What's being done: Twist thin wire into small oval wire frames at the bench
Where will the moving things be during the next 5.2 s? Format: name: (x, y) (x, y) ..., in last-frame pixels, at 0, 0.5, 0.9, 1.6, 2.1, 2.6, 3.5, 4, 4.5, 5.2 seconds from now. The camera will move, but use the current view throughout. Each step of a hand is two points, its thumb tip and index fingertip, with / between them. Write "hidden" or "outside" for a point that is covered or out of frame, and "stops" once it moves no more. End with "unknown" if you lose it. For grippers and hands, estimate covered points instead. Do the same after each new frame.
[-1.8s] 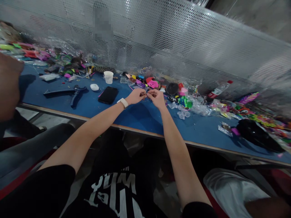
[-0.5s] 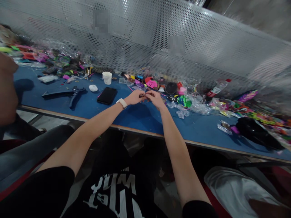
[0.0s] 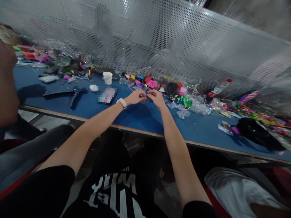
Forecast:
left hand: (147, 98)/(144, 100) (145, 98)/(143, 100) (147, 98)/(144, 100) (147, 97)/(144, 99) (145, 97)/(144, 99) (145, 96)/(144, 96) stops

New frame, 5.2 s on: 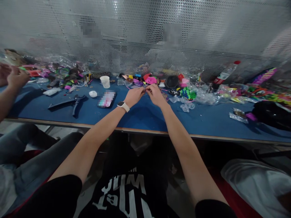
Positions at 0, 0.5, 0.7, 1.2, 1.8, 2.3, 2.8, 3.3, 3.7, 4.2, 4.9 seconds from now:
left hand: (143, 93)/(143, 93) (144, 95)/(145, 94) (143, 96)/(145, 95) (145, 89)/(141, 91) (146, 90)/(141, 89) (147, 88)/(142, 89) (146, 89)/(143, 91) (146, 92)/(143, 93) (145, 94)/(145, 94) (145, 93)/(143, 94) (142, 91)/(146, 89)

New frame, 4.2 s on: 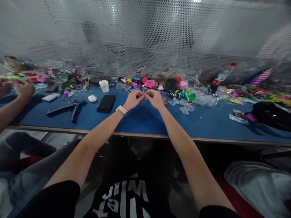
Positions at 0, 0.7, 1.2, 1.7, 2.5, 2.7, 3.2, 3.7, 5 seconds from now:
left hand: (144, 96)/(142, 97) (141, 94)/(145, 92) (141, 94)/(145, 93) (141, 94)/(145, 93) (143, 93)/(144, 92) (143, 93)/(143, 91) (142, 94)/(142, 94) (143, 96)/(143, 96) (142, 95)/(143, 96)

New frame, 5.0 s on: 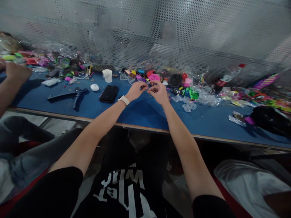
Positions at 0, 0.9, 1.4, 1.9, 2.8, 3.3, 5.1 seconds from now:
small oval wire frame: (148, 90) (149, 92) (148, 87) (148, 90) (150, 88) (150, 89) (147, 105)
right hand: (144, 90)/(147, 83) (147, 92)/(149, 87) (147, 91)/(148, 85) (148, 93)/(143, 88) (146, 91)/(150, 83) (145, 90)/(150, 87) (146, 98)/(148, 98)

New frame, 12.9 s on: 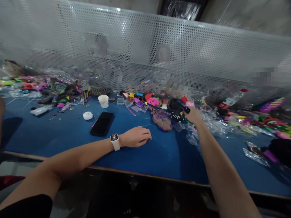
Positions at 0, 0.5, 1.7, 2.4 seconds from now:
dark blue long-handled pliers: (183, 107) (173, 112) (177, 109) (171, 113)
left hand: (147, 140)/(150, 141) (148, 141)/(151, 143) (149, 145)/(152, 148) (149, 143)/(151, 146)
right hand: (184, 112)/(184, 108) (181, 116)/(179, 114) (180, 112)/(179, 109) (175, 112)/(178, 110)

